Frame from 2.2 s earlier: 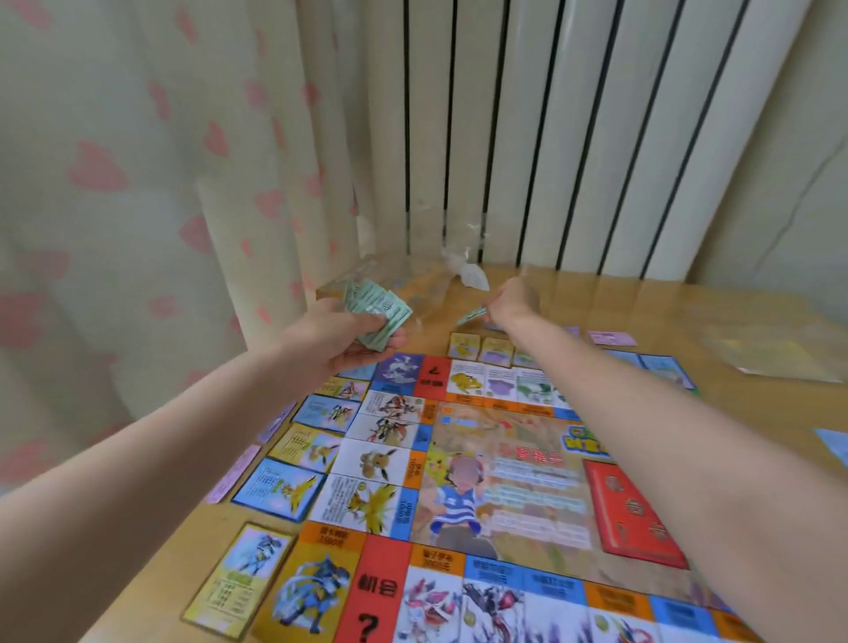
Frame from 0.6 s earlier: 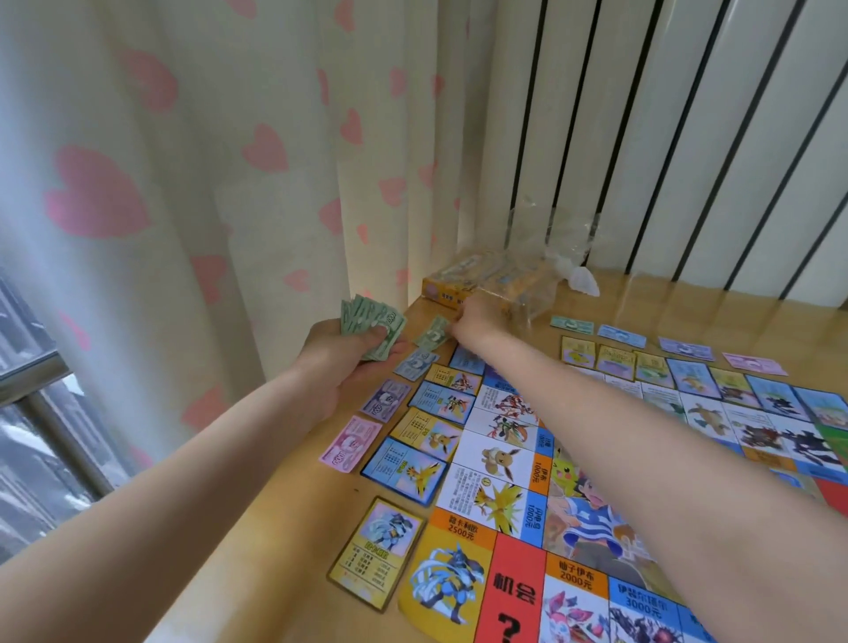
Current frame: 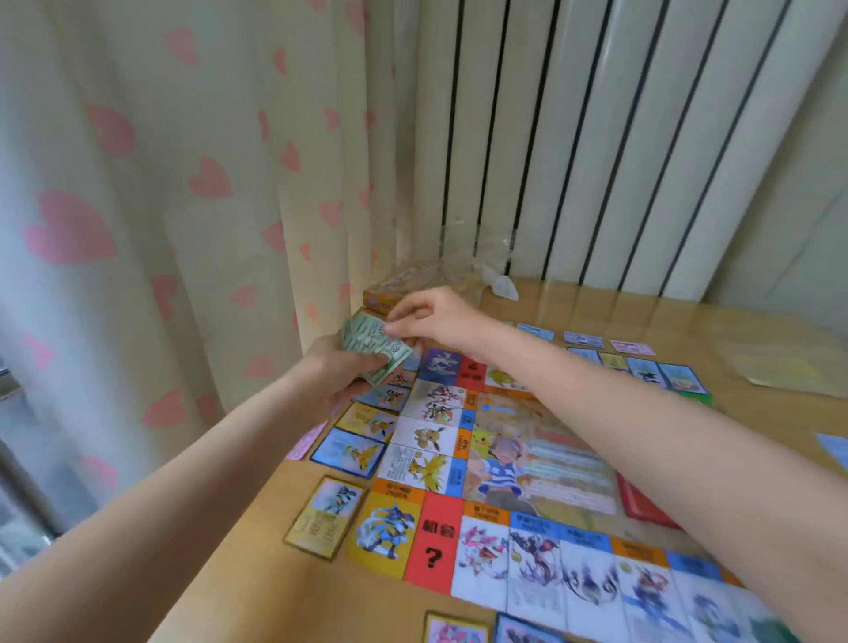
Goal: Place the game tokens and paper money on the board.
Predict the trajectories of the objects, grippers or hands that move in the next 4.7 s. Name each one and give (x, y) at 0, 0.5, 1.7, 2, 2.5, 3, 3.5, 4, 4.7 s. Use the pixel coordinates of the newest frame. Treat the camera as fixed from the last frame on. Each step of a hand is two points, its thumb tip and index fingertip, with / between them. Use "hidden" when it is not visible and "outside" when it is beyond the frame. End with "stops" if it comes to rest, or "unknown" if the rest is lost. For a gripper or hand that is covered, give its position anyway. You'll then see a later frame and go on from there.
stack of green play money: (375, 347) (646, 525) (558, 568) (781, 587) outside outside outside outside outside
green play banknote: hidden (745, 619) outside outside outside outside outside hidden hidden
left hand: (387, 362)/(383, 348) (660, 524)/(674, 533) (570, 543)/(585, 563) (763, 544)/(813, 590) outside outside outside outside outside
right hand: (385, 330)/(388, 331) (785, 631)/(788, 615) outside/(604, 597) (733, 633)/(796, 577) outside outside outside outside outside

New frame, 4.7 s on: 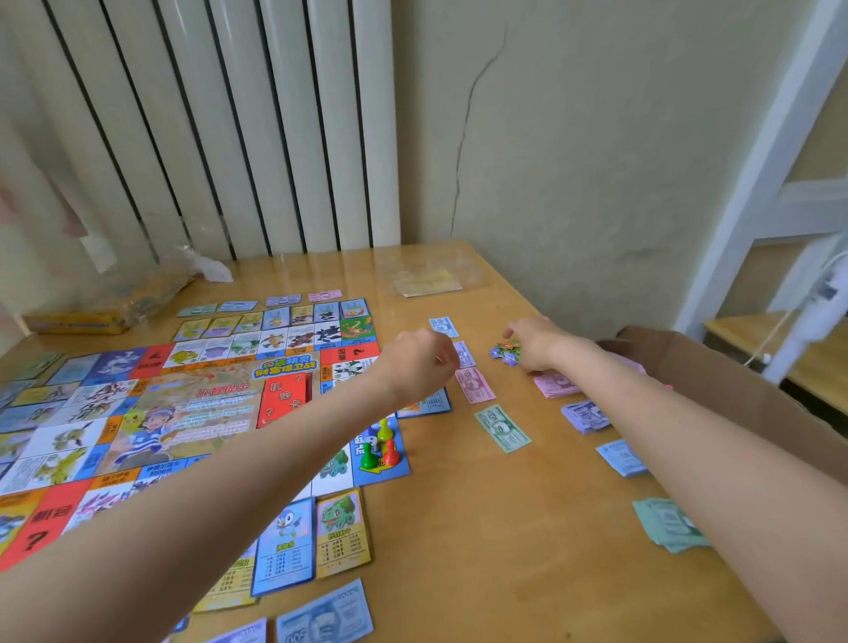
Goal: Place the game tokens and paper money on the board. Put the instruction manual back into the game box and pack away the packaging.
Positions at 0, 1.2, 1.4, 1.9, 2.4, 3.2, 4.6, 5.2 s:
clear plastic tray: (432, 274) (432, 274) (419, 268) (337, 235) (324, 243) (276, 251) stops
yellow instruction manual: (428, 284) (428, 284) (428, 284) (409, 286) (414, 258) (279, 242) (270, 232) (270, 232)
clear plastic wrapper: (146, 278) (146, 278) (146, 278) (146, 278) (146, 278) (146, 278) (145, 260) (159, 266)
left hand: (441, 356)/(453, 361) (353, 279)/(359, 288) (376, 282)/(376, 289) (327, 248)/(320, 251) (315, 256)/(311, 261) (216, 263)/(216, 272) (109, 279)/(115, 290) (142, 306)/(143, 297)
right hand: (521, 354)/(500, 331) (439, 280)/(428, 282) (433, 274)/(425, 280) (410, 261)/(414, 253) (421, 249)/(425, 258) (303, 225)/(360, 224) (261, 246)/(274, 243) (260, 245)/(272, 243)

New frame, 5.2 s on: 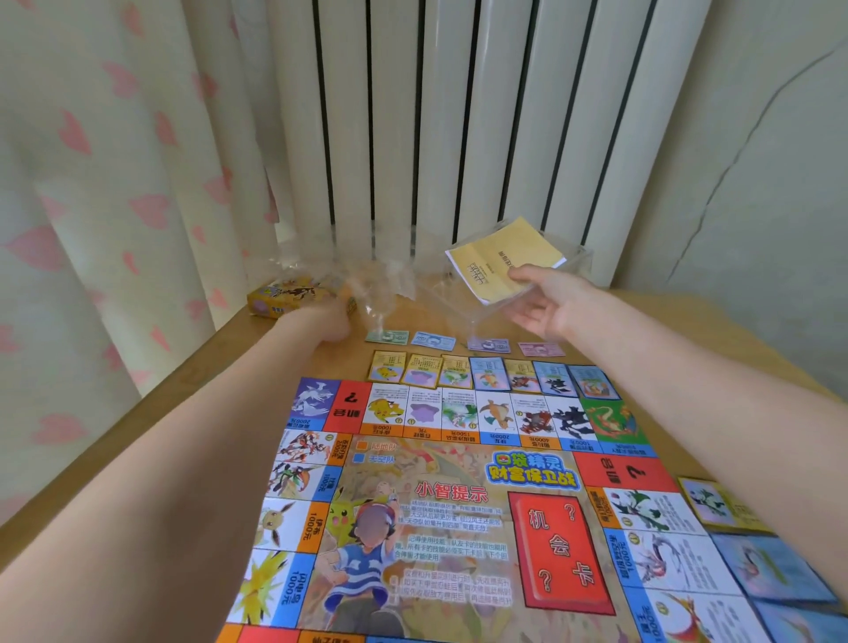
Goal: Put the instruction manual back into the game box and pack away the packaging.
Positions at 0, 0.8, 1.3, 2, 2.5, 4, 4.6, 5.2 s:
clear plastic tray: (501, 281) (485, 262) (585, 205) (521, 268) (452, 276) (435, 270) (534, 305) (573, 300)
yellow instruction manual: (505, 260) (490, 237) (604, 173) (523, 245) (464, 258) (415, 250) (521, 281) (609, 251)
clear plastic wrapper: (355, 276) (344, 267) (444, 219) (403, 291) stops
orange game box: (299, 297) (299, 297) (299, 297) (307, 295) (306, 297) (225, 207) (396, 306) (498, 320)
left hand: (332, 320)/(330, 307) (300, 255)/(294, 265) (411, 230)/(424, 235) (337, 334)/(285, 291) (335, 336)/(282, 288) (264, 285)/(156, 200) (468, 405)/(376, 222) (573, 452)/(452, 210)
right hand: (502, 279)/(518, 278) (483, 256)/(495, 260) (592, 193)/(602, 201) (511, 265)/(523, 267) (457, 278)/(473, 277) (437, 264)/(441, 261) (555, 288)/(560, 328) (635, 248)/(582, 299)

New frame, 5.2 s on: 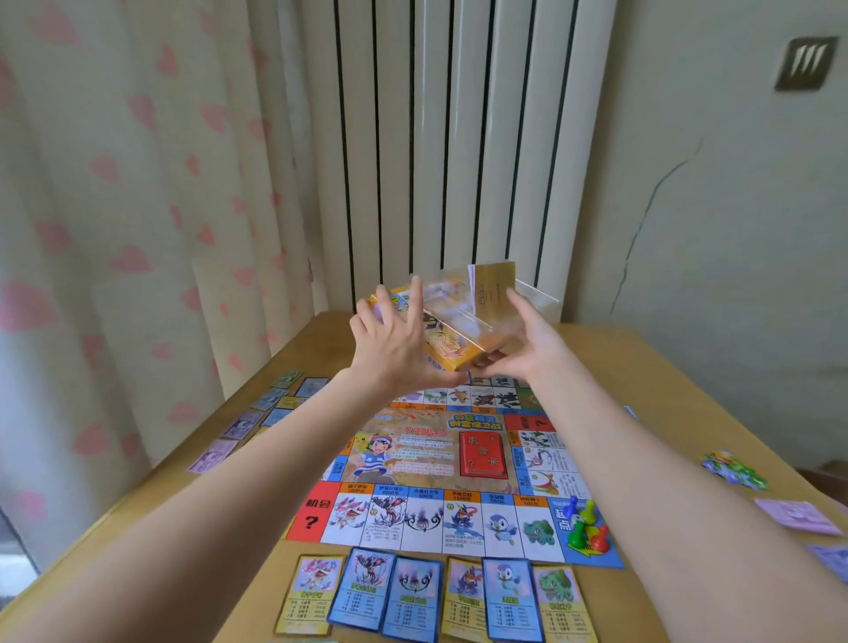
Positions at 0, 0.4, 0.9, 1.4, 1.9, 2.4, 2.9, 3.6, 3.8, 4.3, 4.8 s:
clear plastic tray: (484, 316) (494, 317) (473, 327) (494, 335) (522, 255) (510, 212) (515, 194) (446, 228) (437, 235) (427, 238) (417, 242)
yellow instruction manual: (492, 289) (493, 312) (476, 325) (521, 335) (562, 264) (553, 213) (542, 209) (470, 254) (460, 254) (415, 273) (412, 255)
orange game box: (437, 322) (439, 338) (427, 370) (474, 355) (422, 336) (421, 384) (417, 361) (416, 390) (414, 391) stops
left hand: (467, 377)/(411, 273) (466, 374)/(433, 303) (457, 311)/(445, 322) (429, 284)/(414, 272) (407, 271)/(404, 255) (442, 303)/(464, 275) (408, 288)/(396, 250) (389, 302)/(382, 297) (387, 302)/(370, 274) (387, 299)/(368, 261) (373, 311)/(359, 270)
right hand: (492, 286)/(485, 314) (495, 301)/(495, 327) (485, 319)/(485, 334) (512, 333)/(506, 330) (545, 253)/(538, 258) (543, 206)/(520, 216) (536, 203)/(530, 210) (462, 248)/(470, 233) (460, 246)/(493, 234) (407, 300)/(402, 257) (426, 264)/(445, 193)

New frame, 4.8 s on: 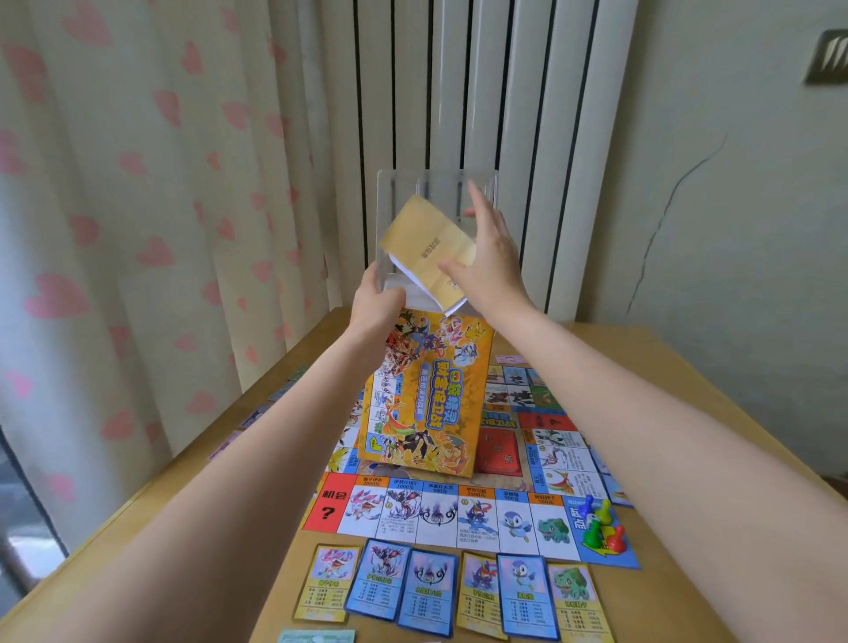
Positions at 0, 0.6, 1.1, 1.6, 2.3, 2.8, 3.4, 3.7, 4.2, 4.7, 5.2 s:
clear plastic tray: (436, 239) (420, 244) (418, 248) (413, 280) hidden hidden hidden hidden hidden hidden hidden
yellow instruction manual: (431, 252) (400, 261) (417, 270) hidden hidden hidden hidden hidden hidden hidden hidden
left hand: (391, 307)/(377, 266) (390, 308)/(370, 275) (394, 306)/(371, 275) (372, 320)/(373, 288) (380, 311)/(390, 312) (379, 313)/(368, 298) (382, 315)/(377, 304) (383, 317)/(379, 307) (387, 314)/(379, 307) (384, 323)/(383, 320) (396, 312)/(392, 313)
right hand: (444, 261)/(465, 191) (429, 260)/(428, 247) (417, 251)/(430, 145) (430, 304)/(422, 267) (486, 316)/(473, 306) (445, 318)/(423, 311) (451, 317)/(428, 312) (450, 319)/(428, 314) (452, 315)/(434, 314) (453, 319)/(434, 315) (438, 331)/(426, 329)

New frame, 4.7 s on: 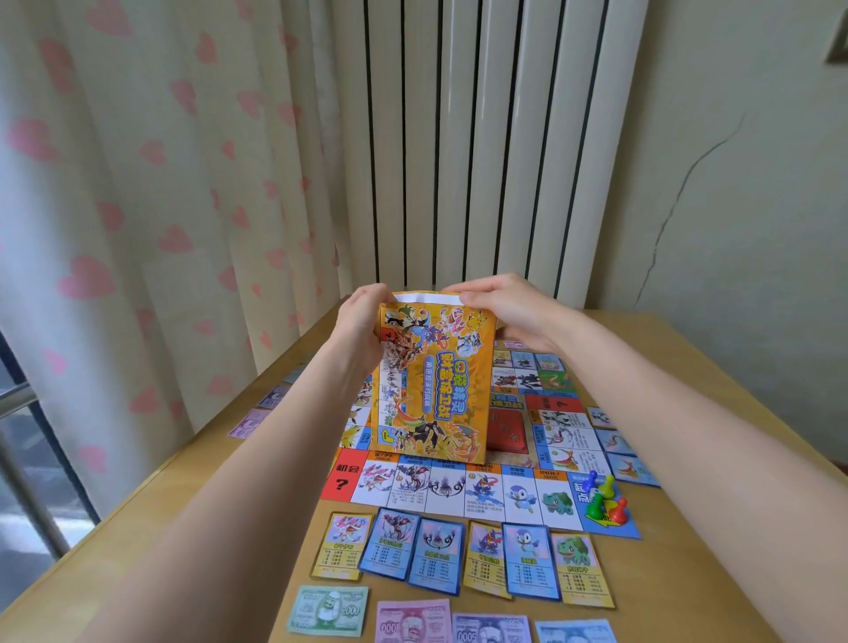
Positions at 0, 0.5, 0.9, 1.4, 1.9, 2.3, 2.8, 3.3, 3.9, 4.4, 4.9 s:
clear plastic wrapper: hidden hidden hidden hidden hidden hidden hidden hidden (475, 302) (452, 300) (437, 305)
orange game box: (432, 378) (432, 380) (433, 379) (433, 379) (432, 380) (431, 382) (430, 323) (605, 278) (626, 344) (635, 343) (635, 343)
left hand: (395, 305)/(393, 301) (406, 293)/(402, 294) (436, 310)/(439, 286) (435, 321)/(432, 297) (436, 317)/(434, 297) (437, 310)/(433, 301) (450, 250)/(447, 241) (518, 287)/(522, 259) (526, 341)/(530, 319) (392, 321)/(385, 324) (391, 326)/(391, 327)
right hand: (461, 300)/(443, 296) (447, 311)/(435, 309) (455, 296)/(438, 302) (454, 312)/(432, 301) (458, 301)/(437, 302) (458, 319)/(438, 296) (472, 275)/(461, 236) (655, 286)/(660, 284) (638, 328)/(634, 325) (484, 327)/(477, 322) (472, 320)/(469, 314)

